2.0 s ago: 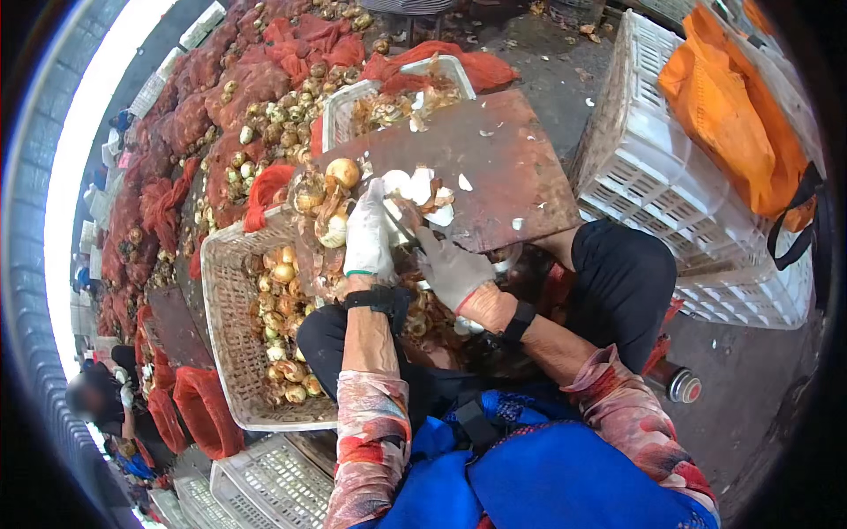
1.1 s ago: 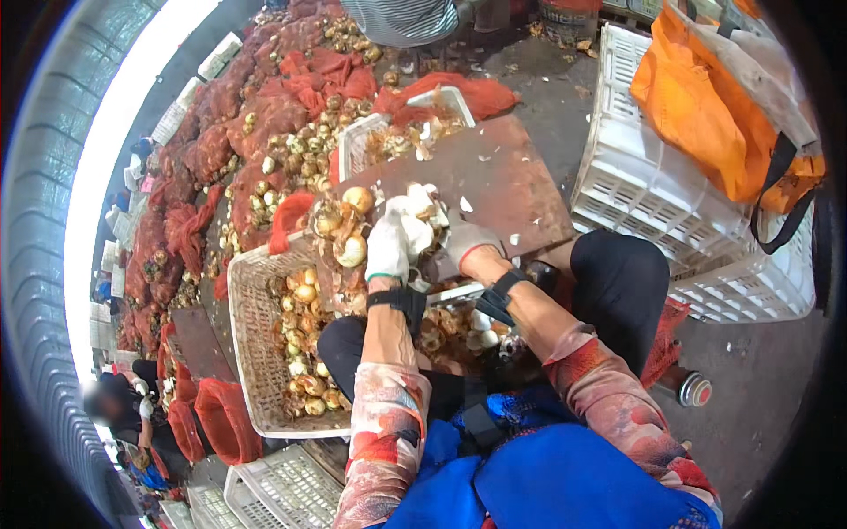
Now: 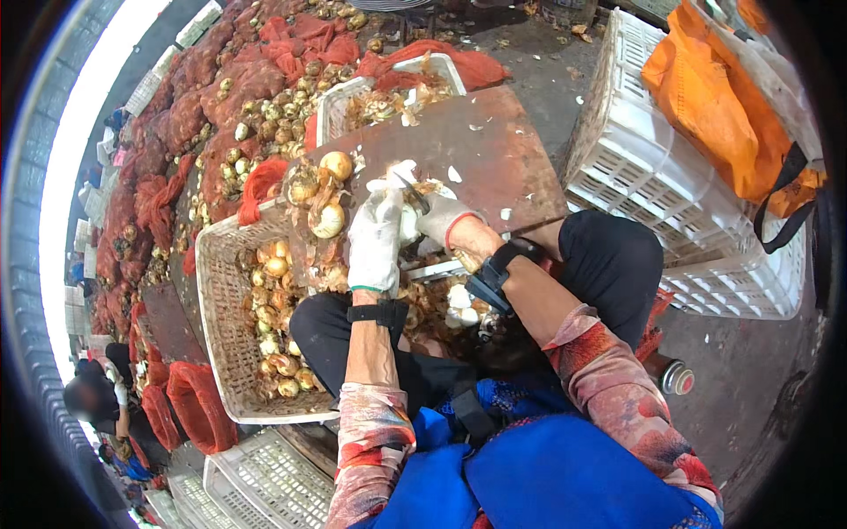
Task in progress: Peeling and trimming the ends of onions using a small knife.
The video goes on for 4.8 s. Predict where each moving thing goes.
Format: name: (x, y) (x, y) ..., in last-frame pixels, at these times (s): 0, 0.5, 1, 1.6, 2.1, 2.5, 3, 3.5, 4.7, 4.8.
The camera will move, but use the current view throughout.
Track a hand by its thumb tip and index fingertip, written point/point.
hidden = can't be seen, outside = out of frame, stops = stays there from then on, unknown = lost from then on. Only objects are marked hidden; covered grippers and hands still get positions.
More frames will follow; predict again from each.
small curved knife with wooden handle: (418, 200) (419, 213) (420, 229) (429, 235) (438, 227) (428, 240) (438, 234) (446, 229) (411, 198) (408, 202)
large onion: (404, 221) (387, 231) (405, 222) (400, 219) (404, 229) (411, 228) (416, 223) (415, 227) (364, 235) (359, 245)
left hand: (396, 197)/(394, 193) (362, 219)/(365, 201) (383, 203)/(388, 190) (376, 199)/(383, 194) (379, 218)/(380, 207) (382, 215)/(383, 203) (391, 205)/(392, 197) (398, 199)/(390, 188) (326, 225)/(361, 208) (319, 233)/(354, 208)
right hand: (418, 221)/(419, 209) (424, 223)/(426, 211) (435, 247)/(440, 236) (447, 239)/(449, 236) (449, 246)/(458, 247) (442, 260)/(452, 258) (451, 245)/(456, 242) (452, 258)/(455, 254) (405, 237)/(399, 217) (399, 246)/(388, 217)

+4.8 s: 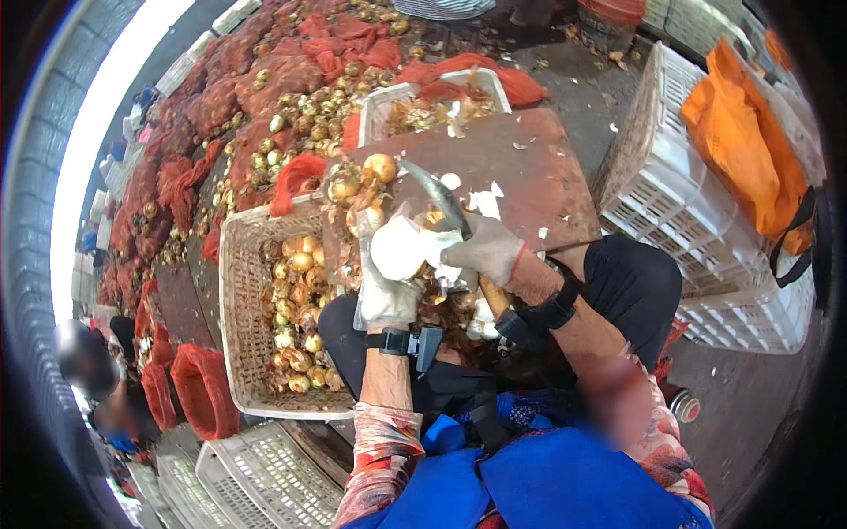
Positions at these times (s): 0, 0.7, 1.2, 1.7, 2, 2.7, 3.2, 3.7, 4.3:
small curved knife with wooden handle: (451, 212) (418, 210) (416, 217) (421, 226) (421, 244) (405, 308) (467, 247) (463, 263) (424, 285)
large onion: (398, 249) (378, 258) (390, 250) (397, 258) (402, 260) (417, 248) (403, 264) (407, 271) (389, 263)
left hand: (360, 232)/(396, 212) (332, 262)/(388, 232) (352, 252)/(388, 225) (354, 249)/(399, 228) (356, 246)/(398, 219) (422, 264)/(417, 227) (360, 252)/(408, 223) (362, 248)/(406, 223) (344, 248)/(393, 216)
right hand: (440, 254)/(429, 225) (424, 246)/(409, 248) (408, 257)/(419, 217) (418, 268)/(431, 242) (415, 290)/(439, 270) (395, 328)/(401, 303) (476, 266)/(487, 259) (477, 279)/(490, 271) (438, 305)/(447, 325)

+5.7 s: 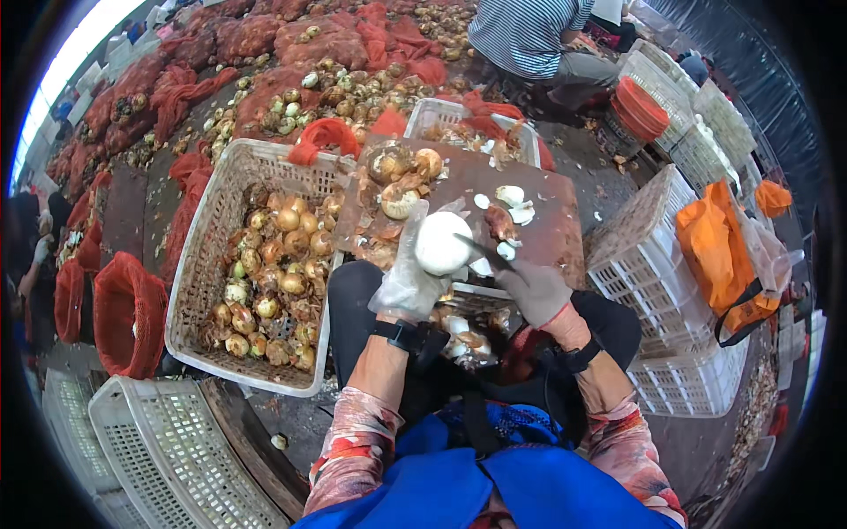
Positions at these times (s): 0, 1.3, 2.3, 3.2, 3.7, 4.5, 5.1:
small curved knife with wooden handle: (491, 257) (504, 275) (493, 289) (502, 231) (516, 208) (576, 286) (523, 252)
large onion: (443, 243) (455, 265) (456, 255) (459, 261) (487, 244) (456, 286) (470, 278)
left hand: (415, 209)/(458, 207) (439, 227)/(467, 225) (444, 219)/(474, 216) (451, 230)/(471, 221) (446, 216)/(473, 209) (392, 274)/(456, 234) (413, 286)/(444, 237)
right hand: (501, 283)/(501, 286) (520, 283)/(524, 279) (514, 315)/(510, 314) (493, 247)/(498, 250) (519, 224)/(492, 213) (558, 264)/(528, 252) (499, 284)/(506, 258)

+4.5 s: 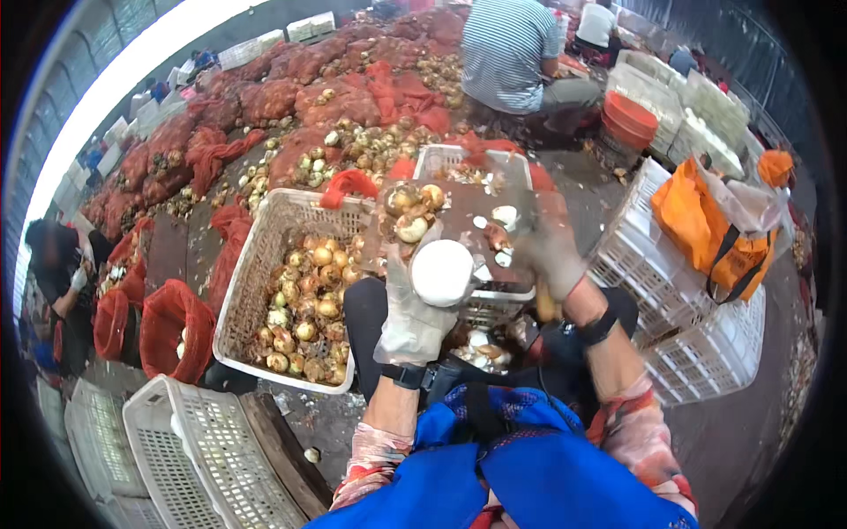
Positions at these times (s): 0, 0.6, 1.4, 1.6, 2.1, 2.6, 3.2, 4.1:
small curved knife with wooden handle: (536, 258) (497, 244) (512, 235) (511, 251) (508, 251) (485, 284) (498, 190) (450, 203)
large onion: (442, 271) (456, 267) (296, 290) (184, 336) (176, 326) hidden hidden hidden
small golden onion: (431, 197) (431, 197) (431, 197) (431, 197) (431, 197) (431, 197) (431, 197) (432, 215)
left hand: (388, 256)/(439, 234) (403, 263)/(429, 236) (259, 303)/(286, 279) (172, 338)/(185, 318) (251, 295)/(271, 297) (255, 298)/(271, 299) (279, 289)/(294, 294) (429, 214)/(426, 211)
right hand: (513, 240)/(495, 239) (480, 270)/(488, 254) (501, 254)/(502, 258) (512, 270)/(514, 276) (504, 268)/(506, 271) (482, 301)/(486, 304) (487, 205)/(489, 207) (443, 211)/(442, 213)

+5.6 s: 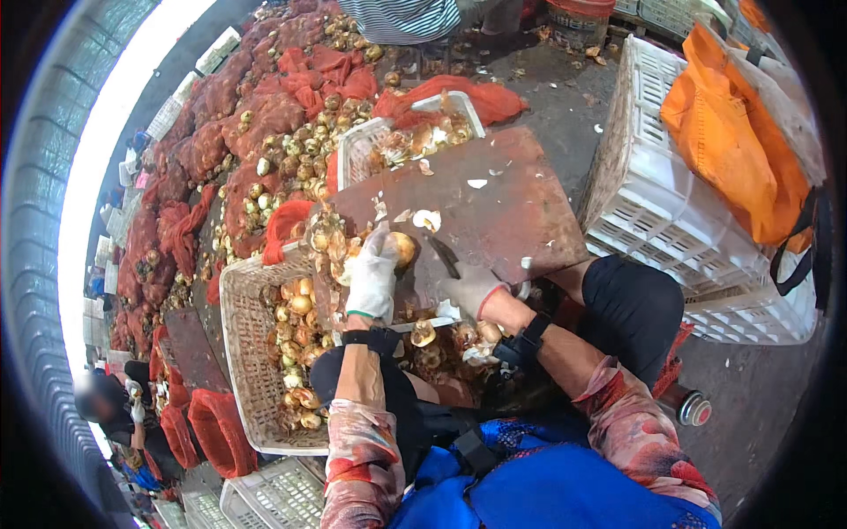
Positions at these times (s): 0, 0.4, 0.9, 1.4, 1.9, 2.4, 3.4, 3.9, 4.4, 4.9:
small curved knife with wooden handle: (447, 262) (420, 278) (423, 271) (429, 267) (449, 275) (458, 280) (447, 267) (455, 287) (437, 291) (448, 262)
small golden onion: (397, 250) (394, 252) (410, 253) (411, 250) (417, 263) (418, 270) (430, 257) (421, 271) (415, 266) (415, 261)
left hand: (392, 245)/(388, 229) (386, 239)/(391, 233) (396, 233)/(406, 232) (396, 225)/(406, 235) (416, 274)/(401, 244) (410, 252)/(410, 239) (416, 242)/(415, 238) (408, 259)/(406, 254) (406, 255)/(404, 248) (400, 244)/(407, 243)
right hand: (439, 284)/(451, 285) (418, 296)/(432, 284) (429, 292)/(439, 281) (445, 288)/(448, 280) (441, 296)/(453, 289) (456, 306)/(464, 300) (454, 293)/(462, 289) (447, 313)/(454, 309) (431, 313)/(443, 299) (440, 285)/(451, 278)

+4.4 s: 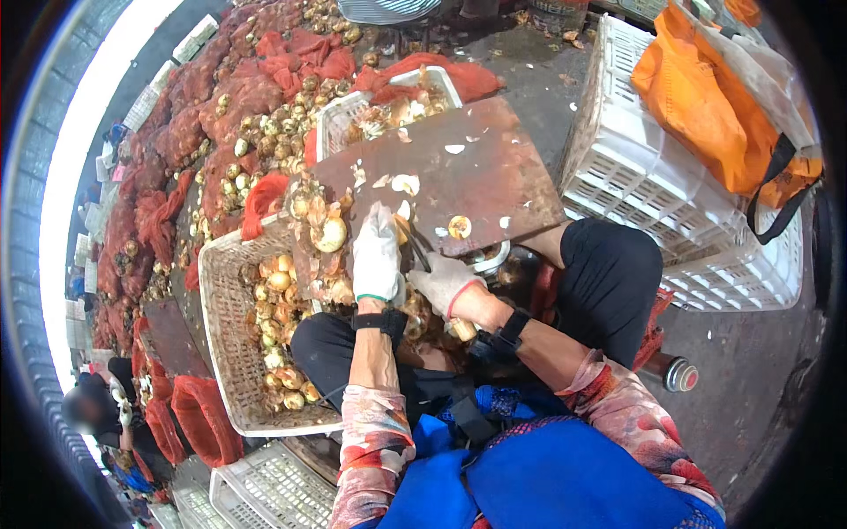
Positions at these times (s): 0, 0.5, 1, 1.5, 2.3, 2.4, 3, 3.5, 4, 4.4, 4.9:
small curved knife with wooden handle: (418, 253) (429, 224) (402, 211) (421, 196) (452, 171) (428, 193) (427, 185) (421, 187) (415, 189) (410, 190) hidden
small golden onion: (396, 229) (396, 223) (398, 218) (393, 232) (405, 218) (406, 218) (410, 211) (409, 193) (381, 225) (405, 227) (395, 225)
left hand: (388, 216)/(385, 212) (381, 205)/(387, 208) (389, 206)/(388, 206) (379, 220)/(377, 212) (390, 213)/(390, 204) (389, 215)/(390, 207) (389, 211)/(386, 204) (402, 193)/(394, 178) (369, 214)/(370, 204) (397, 216)/(399, 204) (387, 210)/(382, 203)
right hand: (413, 274)/(425, 262) (421, 246)/(431, 240) (408, 218)/(416, 220) (427, 205)/(432, 205) (448, 191)/(457, 187) (430, 211)/(438, 205) (423, 213)/(430, 207) (424, 208)/(430, 205) (416, 204)/(428, 200) (412, 210)/(417, 210) (413, 207)/(421, 202)

